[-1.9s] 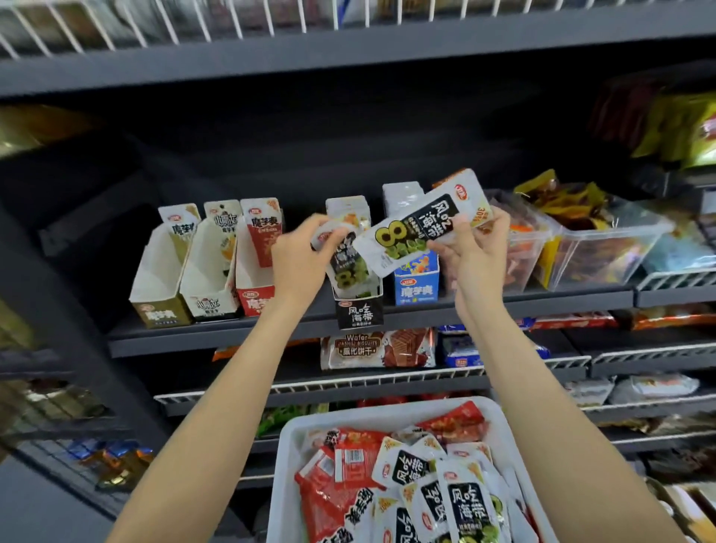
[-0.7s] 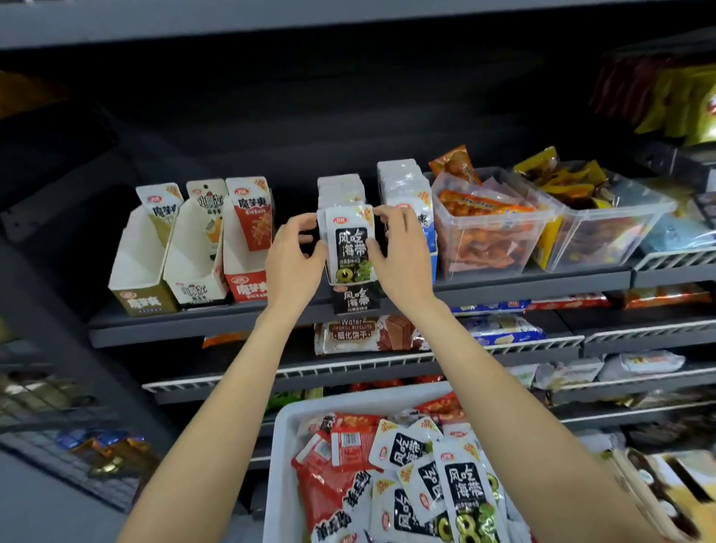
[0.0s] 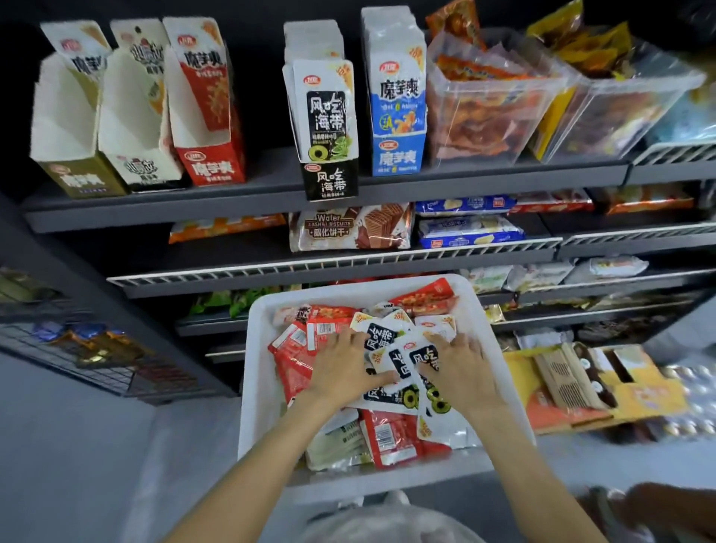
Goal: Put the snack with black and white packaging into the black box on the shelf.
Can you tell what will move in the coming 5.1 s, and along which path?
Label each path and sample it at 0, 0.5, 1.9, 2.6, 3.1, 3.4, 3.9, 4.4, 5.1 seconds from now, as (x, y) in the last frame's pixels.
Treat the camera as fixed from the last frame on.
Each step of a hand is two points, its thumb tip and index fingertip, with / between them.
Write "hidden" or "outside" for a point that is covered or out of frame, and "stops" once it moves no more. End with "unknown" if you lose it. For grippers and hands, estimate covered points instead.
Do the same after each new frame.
black and white kelp snack packet: (396, 362) (379, 321) (309, 81) hidden hidden hidden hidden hidden hidden
black and white kelp snack packet: (430, 375) (435, 362) (368, 33) (323, 96) (325, 112) stops
black and white kelp snack packet: (390, 396) (390, 396) (390, 396) (390, 396) (390, 396) (390, 396) (364, 365) (360, 366) (280, 254)
black and white kelp snack packet: hidden hidden (437, 367) (437, 367) (437, 367) (437, 367) (428, 369) (418, 349) (405, 177)
left hand: (399, 373)/(366, 332) (356, 338)/(349, 326) (308, 88)/(301, 72) (302, 101)/(287, 58) (306, 246)/(313, 240) (371, 364)/(358, 331) (350, 378)/(331, 335) (343, 368)/(328, 337) (276, 230)/(257, 216)
right hand: (416, 360)/(430, 330) (428, 348)/(443, 327) (394, 42)/(408, 21) (346, 108)/(368, 73) (384, 261)/(377, 251) (418, 367)/(420, 329) (407, 355)/(438, 321) (412, 376)/(429, 328) (415, 233)/(422, 209)

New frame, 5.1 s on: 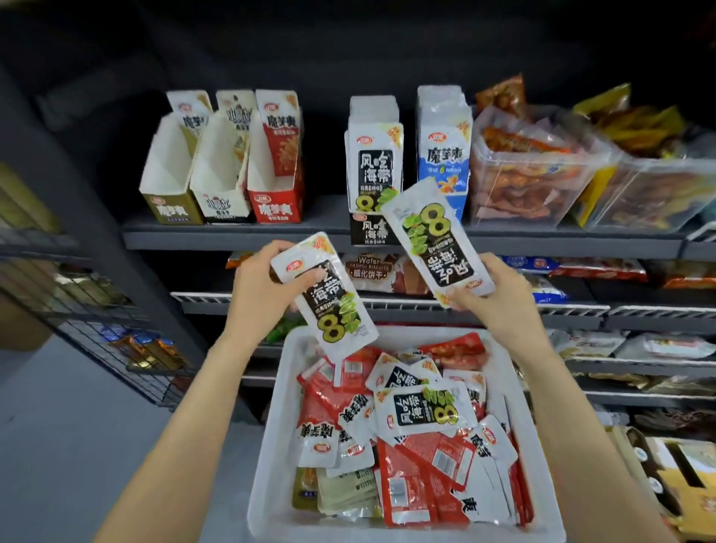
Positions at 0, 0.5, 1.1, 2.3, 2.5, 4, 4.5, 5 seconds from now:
black and white kelp snack packet: (326, 297) (358, 120) (361, 143) hidden hidden hidden hidden hidden
black and white kelp snack packet: (437, 242) (485, 111) (385, 110) (373, 173) (373, 173) (373, 173) (373, 173) hidden
black and white kelp snack packet: (396, 375) (396, 375) (396, 375) (396, 375) (399, 380) (346, 227) (364, 135) (371, 166)
black and white kelp snack packet: (424, 408) (424, 408) (424, 408) (424, 408) (420, 410) (438, 238) (447, 136) (445, 123)
left hand: (321, 270)/(307, 257) (350, 104)/(345, 91) (357, 147)/(360, 124) (349, 288)/(361, 288) (385, 374)/(389, 360) (336, 205)/(332, 192) (361, 139)/(353, 115) (372, 173)/(366, 143)
right hand: (449, 287)/(457, 266) (513, 149)/(513, 139) (398, 122)/(403, 100) (419, 328)/(415, 319) (439, 386)/(438, 365) (449, 227)/(448, 220) (459, 142)/(465, 127) (456, 138)/(464, 124)

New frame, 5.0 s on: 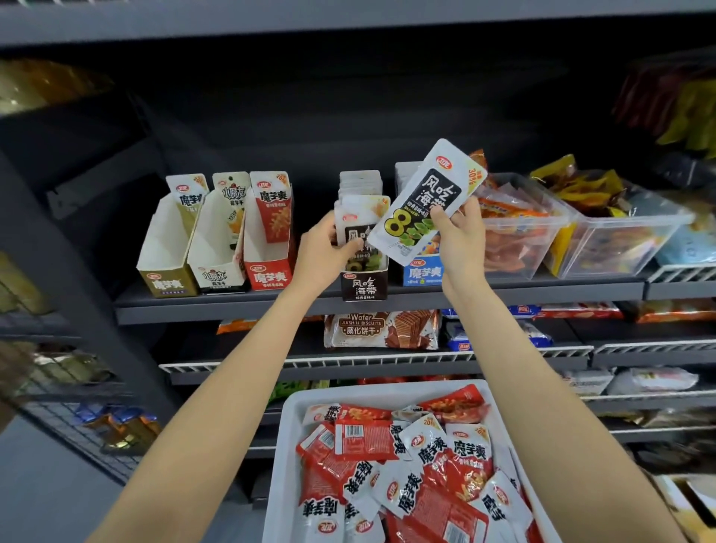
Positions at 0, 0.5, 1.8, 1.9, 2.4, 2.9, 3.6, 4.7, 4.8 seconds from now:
black and white kelp snack packet: (426, 203) (375, 223) (361, 231) (359, 232) (363, 253) (355, 254) (354, 247) (363, 235) (360, 234)
left hand: (361, 239)/(354, 213) (340, 259)/(345, 237) (372, 256)/(353, 190) (365, 251)/(342, 188) (358, 254)/(361, 214) (367, 261)/(358, 203) (366, 252)/(363, 189) (343, 166)/(328, 172) (334, 173)/(327, 184)
right hand: (435, 209)/(441, 197) (389, 231)/(400, 209) (367, 235)/(377, 191) (365, 241)/(370, 196) (370, 198)/(365, 172) (359, 200)/(356, 191) (378, 185)/(363, 168) (343, 190)/(369, 167) (336, 195)/(364, 165)

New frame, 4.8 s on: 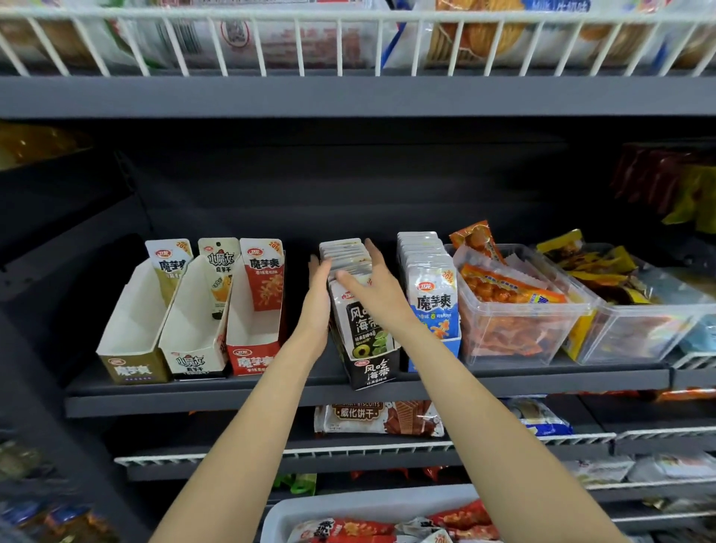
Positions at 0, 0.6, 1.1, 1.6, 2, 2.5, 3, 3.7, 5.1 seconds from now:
black display box: (374, 368) (363, 371) stops
left hand: (335, 251)/(325, 255) (352, 280)/(314, 245) (348, 284)/(331, 255) (342, 269)/(358, 258) (341, 264)/(325, 247) (322, 265)/(322, 259) (345, 288)/(324, 260) (339, 257)/(334, 237) (337, 237)/(329, 220)
right hand: (336, 272)/(366, 237) (356, 264)/(358, 255) (358, 286)/(372, 254) (354, 286)/(360, 264) (354, 266)/(366, 242) (368, 283)/(390, 263) (358, 318)/(386, 278) (363, 277)/(378, 238) (363, 242)/(368, 225)

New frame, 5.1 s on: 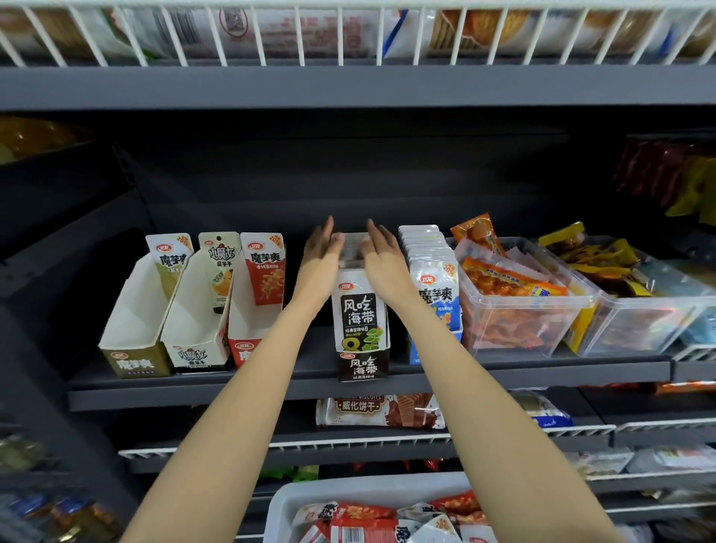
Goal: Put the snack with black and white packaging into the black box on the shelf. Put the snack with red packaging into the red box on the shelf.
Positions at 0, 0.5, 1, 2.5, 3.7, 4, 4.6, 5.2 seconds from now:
black and white kelp snack packet: (359, 312) (360, 312) (380, 300) stops
black display box: (364, 365) (360, 368) (370, 362) (380, 350) stops
red konjac snack packet: hidden hidden hidden hidden (304, 530) (270, 405) (221, 309) (246, 227)
red konjac snack packet: hidden hidden hidden hidden (414, 485) (375, 407) (336, 288) (293, 247)
left hand: (338, 231)/(330, 213) (362, 295)/(337, 261) (373, 333)/(350, 279) outside (282, 509)/(291, 516) (244, 403)/(249, 399) (196, 311)/(195, 314) (233, 240)/(226, 235)
right hand: (364, 235)/(369, 218) (354, 321)/(377, 271) (395, 356)/(390, 344) outside (427, 491)/(427, 487) (390, 398)/(400, 387) (357, 295)/(357, 297) (314, 249)/(315, 238)

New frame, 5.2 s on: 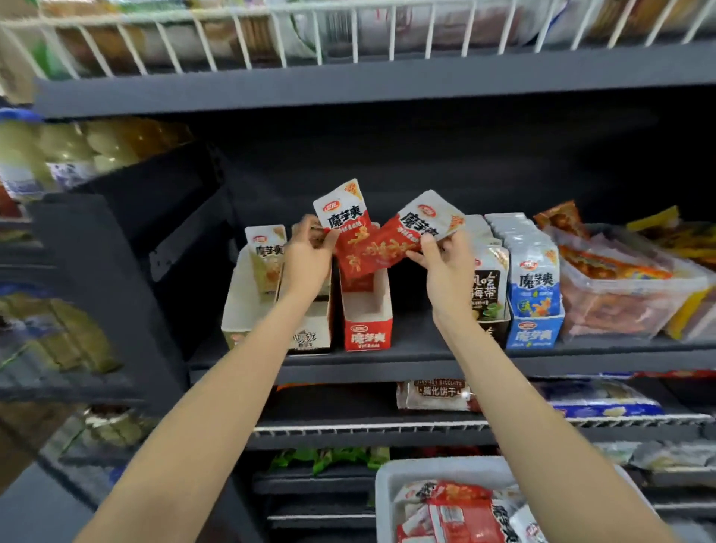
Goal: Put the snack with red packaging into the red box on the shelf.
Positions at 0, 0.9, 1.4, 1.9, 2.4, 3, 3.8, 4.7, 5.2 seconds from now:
red display box: (367, 326) (367, 326) (367, 326) (367, 326) (367, 326) (367, 326) (367, 326) (393, 349) (401, 340)
red konjac snack packet: (401, 234) (360, 266) (363, 270) (363, 270) (363, 270) (363, 270) hidden hidden hidden
red konjac snack packet: outside outside outside outside outside (434, 471) (329, 283) (383, 250) (394, 266)
red konjac snack packet: hidden hidden hidden (421, 487) (453, 494) (511, 428) (371, 256) (386, 315) hidden
left hand: (336, 229)/(328, 225) (335, 247)/(332, 231) (406, 430)/(411, 418) outside/(443, 523) outside (419, 472)/(421, 448) (341, 305)/(316, 262) (366, 247)/(362, 233) (377, 260)/(368, 241)
right hand: (426, 235)/(428, 225) (379, 253)/(387, 234) (446, 459)/(437, 451) (456, 535)/(464, 473) (468, 492)/(466, 479) (516, 447)/(527, 428) (385, 257)/(388, 253) (400, 280)/(402, 262) (403, 277)/(417, 245)

